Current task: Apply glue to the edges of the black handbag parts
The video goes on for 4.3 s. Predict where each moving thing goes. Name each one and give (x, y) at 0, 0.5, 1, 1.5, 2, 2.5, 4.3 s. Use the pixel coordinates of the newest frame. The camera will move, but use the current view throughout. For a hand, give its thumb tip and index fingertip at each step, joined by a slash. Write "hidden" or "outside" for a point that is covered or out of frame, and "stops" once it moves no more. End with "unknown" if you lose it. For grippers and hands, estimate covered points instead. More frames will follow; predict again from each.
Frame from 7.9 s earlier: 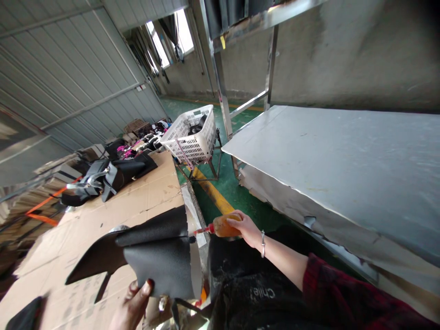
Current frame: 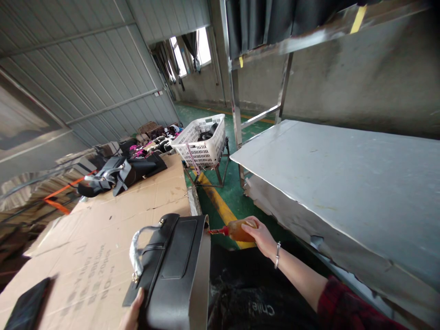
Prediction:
glue bottle with red nozzle: (238, 230) (241, 253) (242, 259) (240, 244) (245, 280) (247, 258) (255, 275)
right hand: (242, 226)/(245, 224) (245, 245)/(247, 245) (246, 252)/(248, 249) (244, 236)/(247, 236) (249, 271)/(249, 268) (251, 251)/(252, 249) (262, 264)/(253, 264)

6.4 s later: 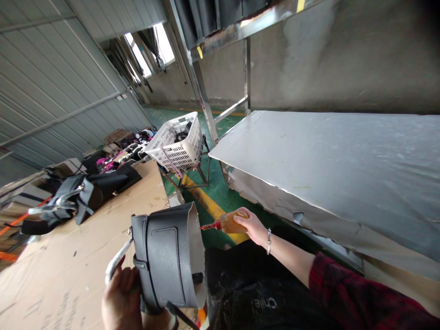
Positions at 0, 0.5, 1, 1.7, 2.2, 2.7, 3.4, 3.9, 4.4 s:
glue bottle with red nozzle: (230, 223) (232, 228) (232, 220) (235, 244) (237, 247) (239, 255) (242, 255) (242, 252) (242, 248)
right hand: (234, 218)/(237, 216) (234, 222)/(236, 221) (235, 216)/(237, 216) (237, 236)/(234, 236) (242, 239)/(241, 239) (242, 246)/(242, 245) (246, 247)/(244, 245) unknown

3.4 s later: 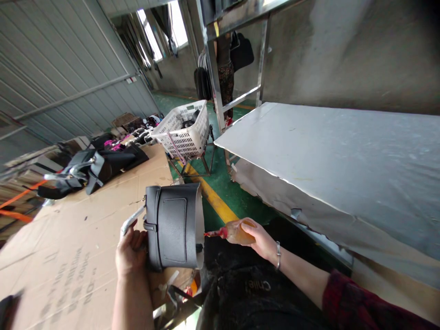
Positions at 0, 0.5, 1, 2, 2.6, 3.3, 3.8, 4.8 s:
glue bottle with red nozzle: (236, 233) (237, 230) (237, 227) (239, 242) (236, 241) (236, 244) (236, 242) (245, 228)

